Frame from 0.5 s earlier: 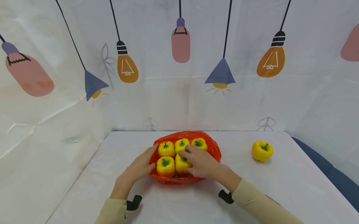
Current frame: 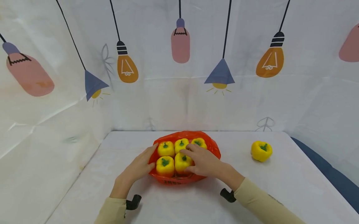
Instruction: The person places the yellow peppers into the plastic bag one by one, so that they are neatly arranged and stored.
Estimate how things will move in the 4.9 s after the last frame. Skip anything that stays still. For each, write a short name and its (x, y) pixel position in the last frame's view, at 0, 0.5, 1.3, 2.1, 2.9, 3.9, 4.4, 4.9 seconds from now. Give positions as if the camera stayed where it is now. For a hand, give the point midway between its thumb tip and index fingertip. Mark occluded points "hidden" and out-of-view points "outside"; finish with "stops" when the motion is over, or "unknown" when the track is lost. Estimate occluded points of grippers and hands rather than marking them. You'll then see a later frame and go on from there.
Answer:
yellow bell pepper: (261, 151) (261, 151) (261, 151) (261, 151) (257, 154) (236, 145) (216, 142) (201, 154)
right hand: (183, 164) (196, 153) (231, 146) (258, 151) (256, 154) (234, 146) (212, 144) (198, 155)

